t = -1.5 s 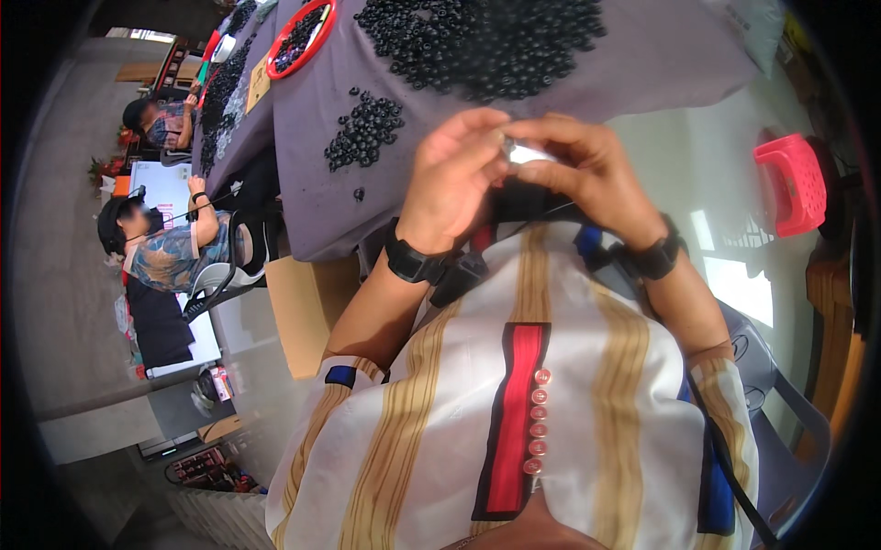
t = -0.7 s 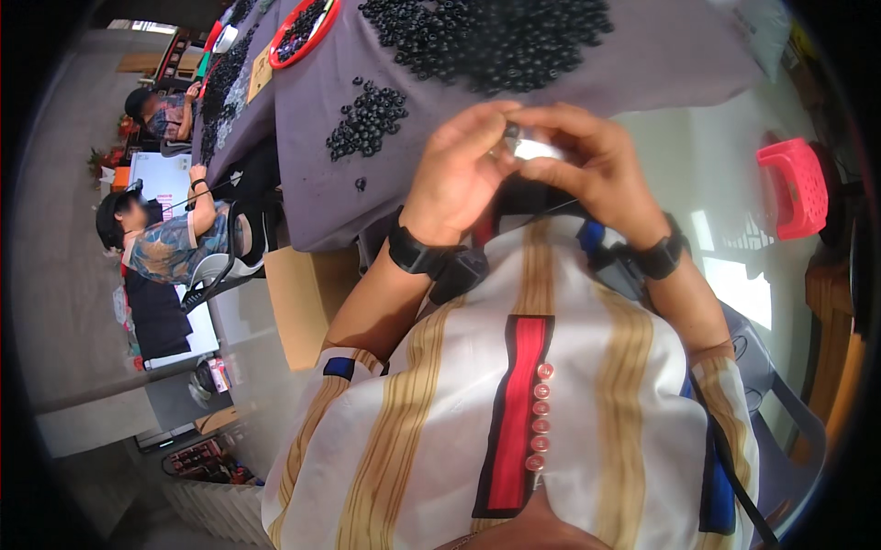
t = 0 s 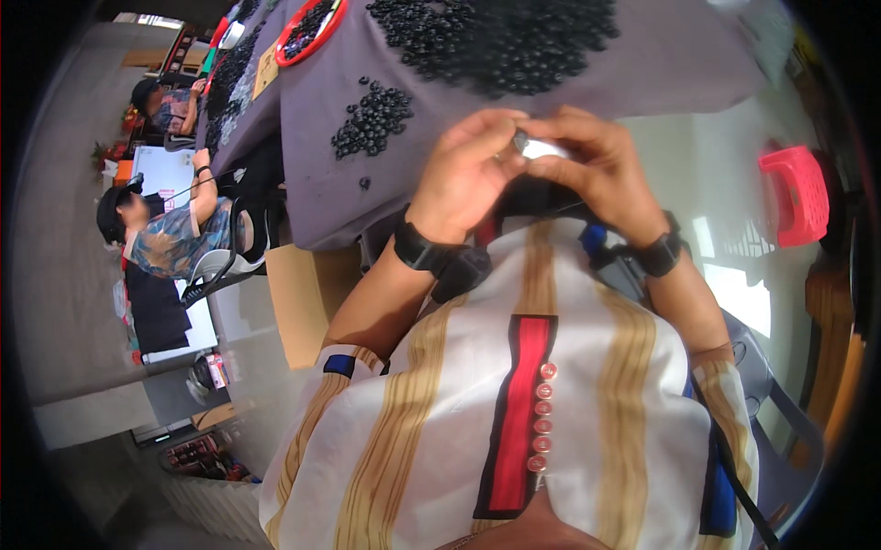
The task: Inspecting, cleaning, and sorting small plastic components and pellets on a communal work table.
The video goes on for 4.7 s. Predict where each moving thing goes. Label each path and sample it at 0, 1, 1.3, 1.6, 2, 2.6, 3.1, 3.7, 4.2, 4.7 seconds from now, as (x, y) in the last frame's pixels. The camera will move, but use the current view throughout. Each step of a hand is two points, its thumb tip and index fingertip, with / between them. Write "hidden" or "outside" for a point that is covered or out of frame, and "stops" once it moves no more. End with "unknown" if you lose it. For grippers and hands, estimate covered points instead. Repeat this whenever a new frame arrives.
blue-handled trimming knife: (545, 150) (558, 119) (557, 120) (547, 132) (544, 141) (547, 137) (545, 142) stops
small black plastic piece: hidden hidden hidden (487, 113) (511, 119) (520, 128) (513, 131) (517, 139) stops
left hand: (502, 125)/(517, 115) (456, 85)/(455, 74) (451, 92)/(446, 83) (472, 110)/(491, 106) (492, 115)/(511, 112) (504, 124)/(519, 116) (497, 124)/(513, 110) (507, 132)/(523, 112) stops
right hand: (539, 166)/(526, 132) (557, 127)/(548, 114) (554, 131)/(547, 115) (544, 141)/(535, 115) (538, 157)/(528, 110) (540, 153)/(533, 120) (537, 160)/(529, 122) (536, 164)/(523, 131) stops

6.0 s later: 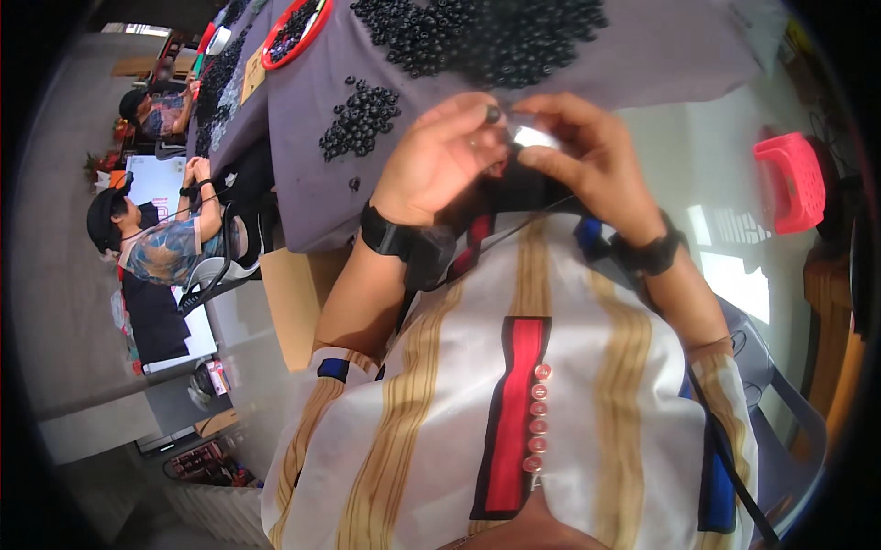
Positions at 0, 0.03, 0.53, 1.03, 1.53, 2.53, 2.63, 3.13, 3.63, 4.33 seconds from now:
blue-handled trimming knife: (537, 139) (538, 138) (535, 143) (537, 144) (540, 148) (708, 199) (812, 293) outside hidden hidden
small black plastic piece: (493, 114) (495, 114) (510, 127) (513, 124) hidden hidden hidden hidden hidden hidden
left hand: (471, 107)/(485, 98) (474, 109)/(487, 99) (490, 121)/(502, 103) (496, 118)/(519, 96) (510, 134)/(525, 113) (366, 126)/(362, 114) (365, 121)/(360, 110) (373, 117)/(368, 109) (383, 122)/(380, 114) (382, 122)/(380, 115)
right hand: (530, 154)/(522, 115) (530, 155)/(522, 114) (527, 156)/(515, 120) (535, 156)/(521, 122) (533, 163)/(524, 134) (797, 160)/(763, 82) unknown

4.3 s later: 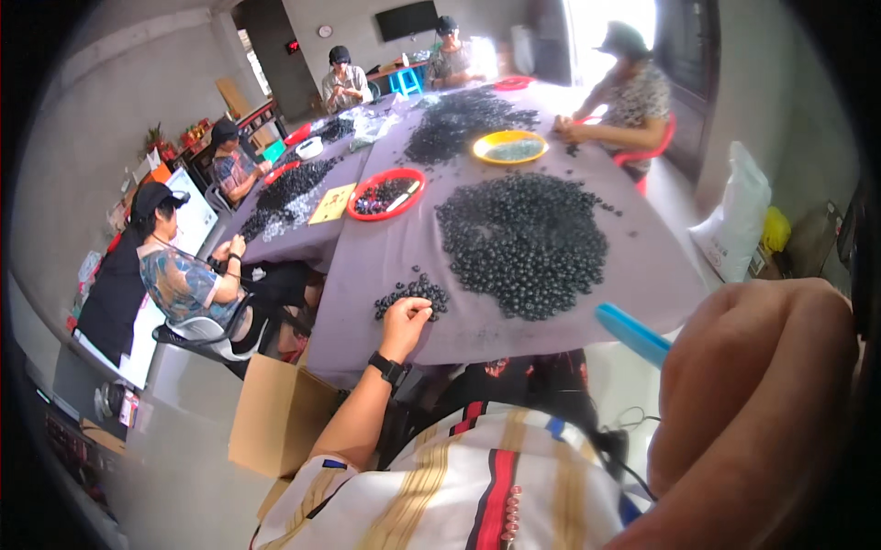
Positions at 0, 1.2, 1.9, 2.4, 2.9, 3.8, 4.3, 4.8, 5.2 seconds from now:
blue-handled trimming knife: (641, 340) (653, 313) (626, 314) (613, 321) (599, 320) (663, 287) (679, 254) (709, 276) (666, 367)
left hand: (427, 311)/(427, 305) (415, 282)/(419, 269) (516, 210)/(500, 125) (529, 224)/(519, 158) (503, 235)/(497, 160) (529, 316)/(533, 276) (529, 332)/(536, 305) (513, 372)/(527, 345) (499, 465)/(520, 451)
right hand: (741, 499)/(739, 481) (737, 529)/(738, 516) (692, 499)/(686, 479) (680, 499)/(674, 483) (680, 514)/(676, 502) (661, 507)/(666, 494) (663, 470)/(669, 458) (675, 520)/(694, 507) (635, 549)/(655, 547)

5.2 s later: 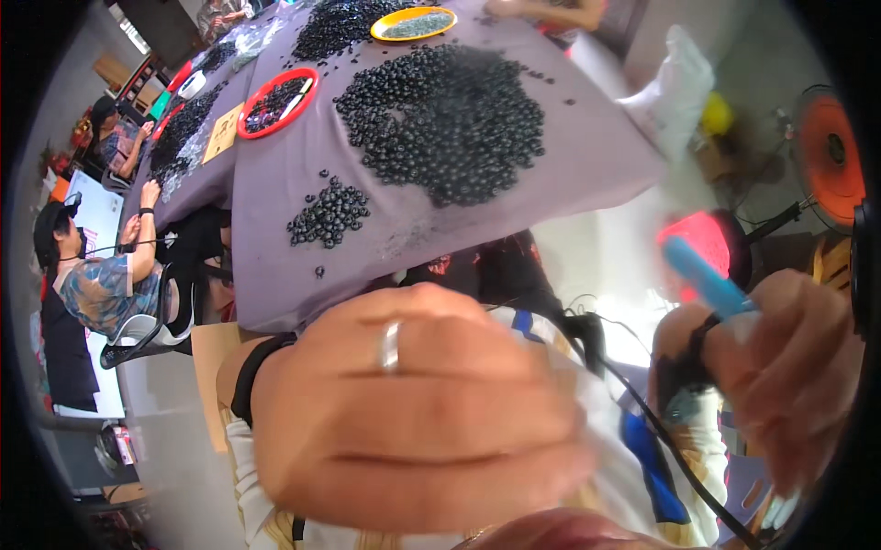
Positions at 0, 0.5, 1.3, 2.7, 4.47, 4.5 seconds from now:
blue-handled trimming knife: (716, 289) (642, 324) (608, 390) (615, 378) (516, 203) (515, 201)
left hand: (522, 470)/(553, 451) (532, 519)/(550, 515) (553, 511)/(594, 489) (450, 271)/(507, 216) (445, 197)/(442, 190) (448, 194)/(445, 189)
right hand: (706, 528)/(729, 528) outside unknown

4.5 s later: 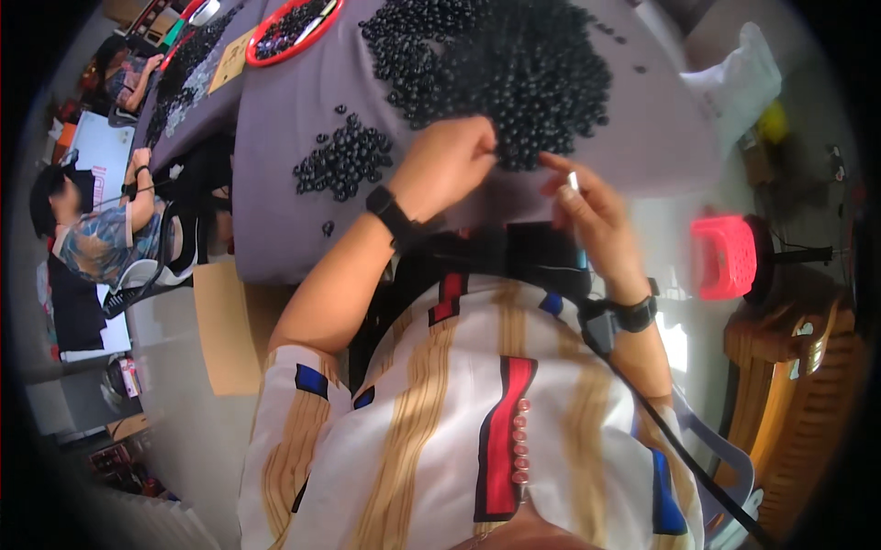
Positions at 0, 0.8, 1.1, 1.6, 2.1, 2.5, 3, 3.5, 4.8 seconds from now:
blue-handled trimming knife: (573, 184) (580, 132) (578, 137) (576, 193) (575, 229) (566, 225) (557, 237) (541, 239) (557, 192)
small black plastic piece: hidden (553, 97) (553, 105) (568, 158) (559, 200) (549, 200) (538, 203) (524, 216) hidden
left hand: (491, 156)/(487, 148) (541, 93)/(557, 84) (539, 96)/(552, 95) (550, 148)/(565, 142) (537, 192)/(549, 182) (529, 189)/(549, 169) (524, 193)/(549, 172) (513, 209)/(534, 184) (411, 125)/(408, 115)
right hand: (562, 190)/(547, 159) (571, 138)/(578, 122) (573, 146)/(580, 128) (565, 206)/(582, 154) (568, 247)/(570, 192) (559, 240)/(558, 188) (553, 246)/(546, 205) (540, 256)/(533, 226) (557, 199)/(551, 187)

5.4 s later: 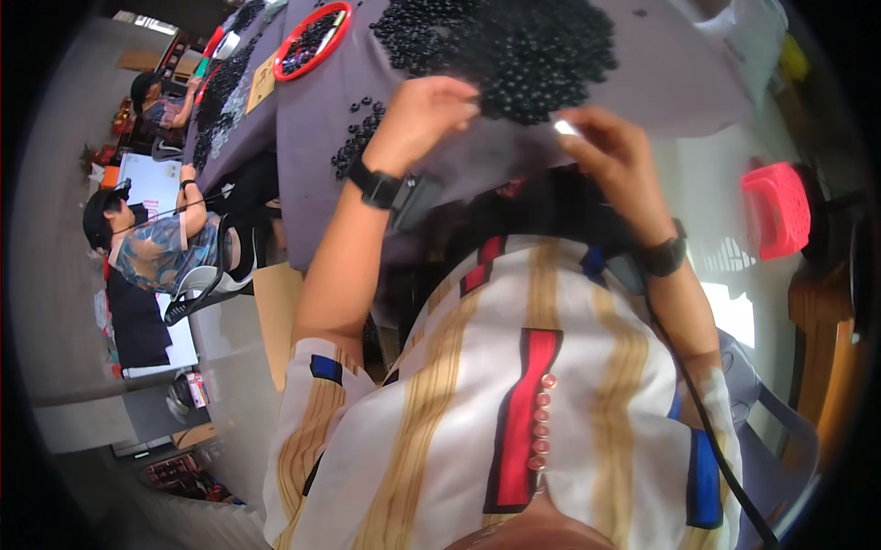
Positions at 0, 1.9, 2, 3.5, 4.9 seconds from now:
blue-handled trimming knife: (567, 131) (560, 158) (561, 158) (557, 156) (556, 176)
small black plastic piece: hidden (537, 139) (538, 140) (535, 148) (535, 157)
left hand: (470, 113)/(469, 104) (522, 134)/(536, 117) (521, 134)/(536, 117) (522, 148)/(539, 136) (516, 153)/(526, 129)
right hand: (567, 138)/(556, 122) (558, 173)/(545, 131) (557, 174)/(545, 131) (550, 174)/(542, 145) (551, 200)/(538, 148)

